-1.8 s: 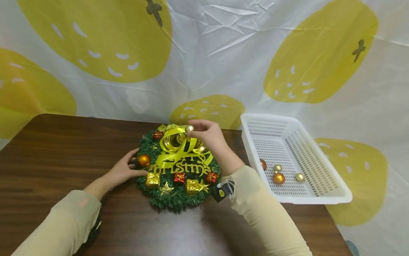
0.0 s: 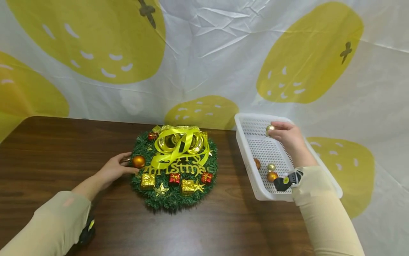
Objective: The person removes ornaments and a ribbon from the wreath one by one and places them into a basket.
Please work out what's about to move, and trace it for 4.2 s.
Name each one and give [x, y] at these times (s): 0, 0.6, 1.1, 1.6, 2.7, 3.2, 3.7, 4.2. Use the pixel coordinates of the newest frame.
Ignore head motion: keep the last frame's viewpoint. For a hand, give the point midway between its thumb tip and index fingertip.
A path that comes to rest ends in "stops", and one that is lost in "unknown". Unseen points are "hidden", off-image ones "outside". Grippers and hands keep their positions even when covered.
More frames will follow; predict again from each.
small pale gold ball ornament: [270, 129] [264, 157] stops
right hand: [268, 128] [269, 137] [247, 119] [201, 120] [145, 148] [143, 153] [143, 158] [144, 153]

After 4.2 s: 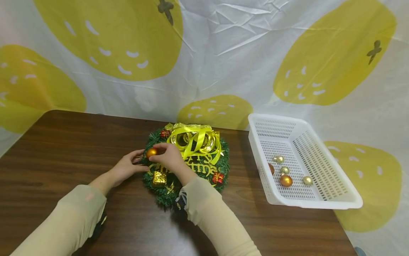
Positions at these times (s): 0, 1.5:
orange ball ornament: [152, 153] [170, 141]
right hand: [156, 150] [173, 139]

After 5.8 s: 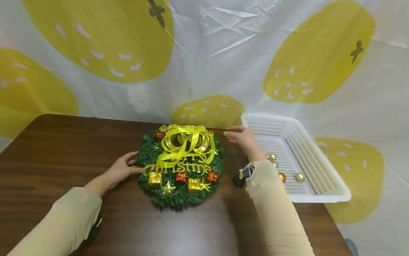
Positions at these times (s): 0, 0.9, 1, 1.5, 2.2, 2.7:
yellow satin ribbon: [187, 144] [186, 144] [186, 144] [191, 141] [196, 136] [204, 128]
right hand: [228, 131] [213, 143] [213, 143] [217, 134] [218, 119] [223, 109]

